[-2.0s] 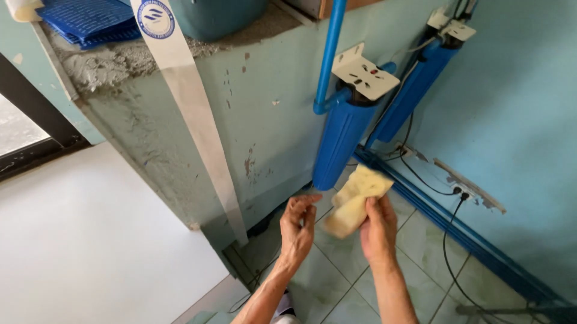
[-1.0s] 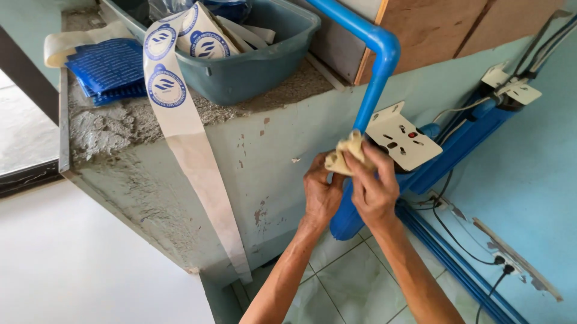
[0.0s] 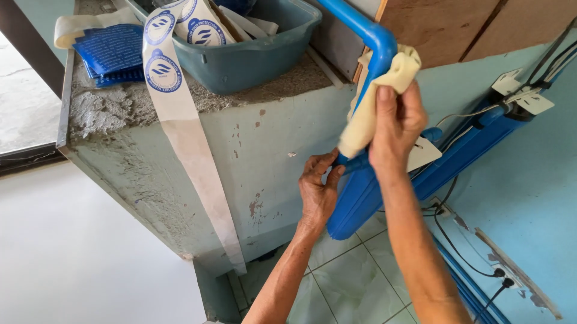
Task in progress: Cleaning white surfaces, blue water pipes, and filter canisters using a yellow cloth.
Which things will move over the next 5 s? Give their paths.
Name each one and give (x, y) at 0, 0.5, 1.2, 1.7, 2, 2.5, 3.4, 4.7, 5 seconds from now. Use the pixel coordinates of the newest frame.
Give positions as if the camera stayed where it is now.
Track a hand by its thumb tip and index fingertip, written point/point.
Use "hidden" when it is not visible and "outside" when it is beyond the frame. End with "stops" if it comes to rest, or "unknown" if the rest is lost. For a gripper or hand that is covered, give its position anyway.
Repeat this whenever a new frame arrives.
yellow cloth: (374, 99) (383, 102) (367, 99) (362, 142) (384, 62) (360, 39) (357, 137) (340, 168) (350, 138)
left hand: (341, 169)/(337, 150) (341, 165)/(336, 145) (340, 168)/(335, 151) (339, 166)/(333, 150) (341, 168)/(336, 152) (343, 169)/(337, 153) (327, 175)/(329, 157) (319, 180)/(322, 163) (327, 186)/(332, 158)
right hand: (386, 87)/(383, 78) (379, 116)/(387, 98) (377, 112)/(371, 92) (373, 142)/(381, 122) (378, 60)/(403, 32) (358, 52)/(381, 26) (362, 134)/(365, 127) (343, 181)/(346, 170) (364, 136)/(362, 122)

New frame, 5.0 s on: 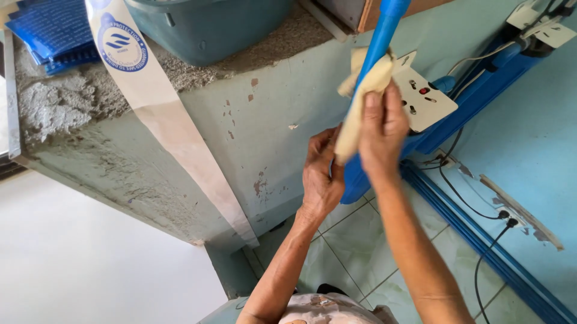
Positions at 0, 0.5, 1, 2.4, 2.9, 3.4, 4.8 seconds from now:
yellow cloth: (362, 99) (386, 99) (355, 91) (350, 158) (352, 134) (356, 131) (340, 127)
left hand: (338, 158)/(341, 126) (329, 157)/(339, 128) (328, 159)/(338, 136) (347, 175)/(350, 155) (369, 175)/(360, 144) (358, 140)/(329, 117) (335, 127)/(344, 119)
right hand: (379, 96)/(374, 79) (403, 86)/(398, 73) (367, 95)/(365, 85) (368, 185)/(365, 170) (371, 177)/(370, 162) (369, 141)/(387, 126) (349, 160)/(356, 140)

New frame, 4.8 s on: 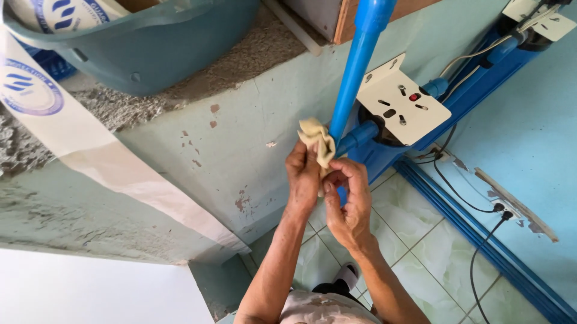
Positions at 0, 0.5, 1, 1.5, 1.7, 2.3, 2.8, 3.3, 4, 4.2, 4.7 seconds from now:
yellow cloth: (317, 144) (344, 192) (345, 195) (342, 132) (339, 134) (346, 151) (329, 156) (368, 148) (341, 178) (325, 180) (341, 159)
left hand: (314, 142)/(324, 132) (345, 199)/(344, 181) (318, 201)/(310, 197) (323, 145)/(315, 128) (319, 147)/(312, 139) (323, 169)/(315, 160) (326, 163)/(314, 151) (340, 168)/(332, 157) (328, 189)/(322, 185) (352, 202)/(355, 202) (348, 183)/(337, 163)
right hand: (328, 182)/(334, 162) (367, 187)/(365, 171) (383, 185)/(380, 185) (337, 150)/(342, 127) (326, 150)/(337, 140) (348, 163)/(371, 134) (342, 158)/(335, 144) (370, 159)/(384, 139) (349, 185)/(353, 168) (366, 177)/(346, 170) (366, 140)/(351, 123)

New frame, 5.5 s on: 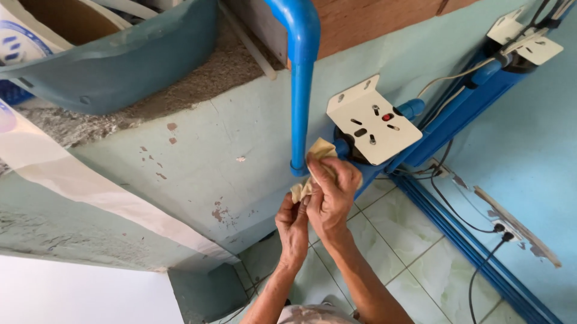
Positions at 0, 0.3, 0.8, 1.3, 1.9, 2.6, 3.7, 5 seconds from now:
yellow cloth: (315, 169) (325, 202) (378, 167) (347, 171) (404, 169) (391, 168) (370, 182) (334, 206)
left hand: (307, 198)/(309, 189) (318, 215)/(320, 207) (369, 187)/(371, 180) (329, 199)/(332, 191) (384, 196)/(384, 189) (385, 188)/(386, 184) (367, 202)/(366, 189) (331, 222)/(330, 212)
right hand: (312, 172)/(309, 158) (330, 206)/(328, 194) (399, 164)/(413, 145) (346, 176)/(345, 163) (422, 164)/(430, 149) (412, 152)/(416, 132) (384, 181)/(382, 174) (348, 211)/(347, 199)

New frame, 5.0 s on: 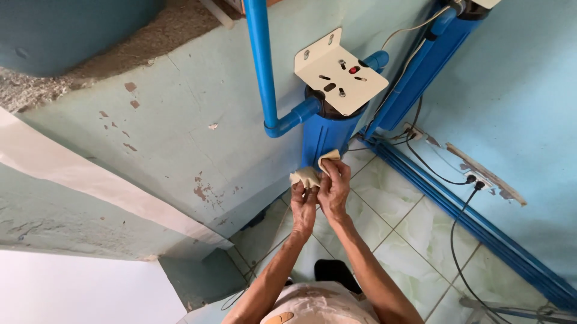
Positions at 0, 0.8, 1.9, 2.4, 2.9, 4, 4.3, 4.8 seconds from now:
yellow cloth: (314, 172) (313, 139) (347, 137) (360, 137) (346, 147) (345, 148) (352, 140) (356, 137)
left hand: (313, 189)/(311, 180) (308, 151)/(300, 138) (344, 153)/(344, 138) (359, 154)/(356, 144) (347, 162)/(335, 151) (350, 167)/(341, 160) (345, 159)/(341, 153) (358, 162)/(352, 158)
right hand: (327, 173)/(324, 162) (321, 147)/(320, 134) (364, 134)/(362, 127) (370, 132)/(366, 126) (357, 142)/(354, 134) (353, 137)/(346, 126) (364, 128)/(357, 112) (369, 133)/(367, 117)

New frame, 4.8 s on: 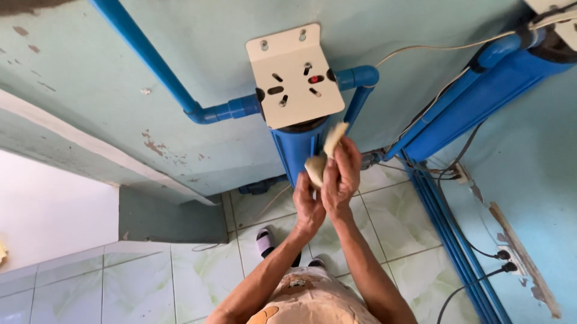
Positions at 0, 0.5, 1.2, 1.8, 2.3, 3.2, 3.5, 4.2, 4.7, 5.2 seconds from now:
yellow cloth: (324, 157) (304, 190) (285, 176) (255, 162) (291, 144) (313, 182) (327, 168) (310, 180) (312, 193) (333, 166)
left hand: (323, 183)/(317, 177) (303, 210)/(304, 198) (285, 200)/(288, 191) (262, 166)/(263, 158) (292, 147)/(289, 137) (298, 194)/(302, 175) (304, 176)/(306, 174) (284, 195)/(286, 191) (299, 210)/(300, 207) (323, 186)/(324, 178)
right hand: (333, 160)/(334, 142) (309, 184)/(309, 177) (288, 175)/(289, 165) (250, 170)/(254, 155) (302, 199)/(301, 192) (321, 186)/(324, 183) (317, 168)/(323, 166) (299, 178)/(305, 179) (317, 192)/(321, 190) (341, 157)/(342, 144)

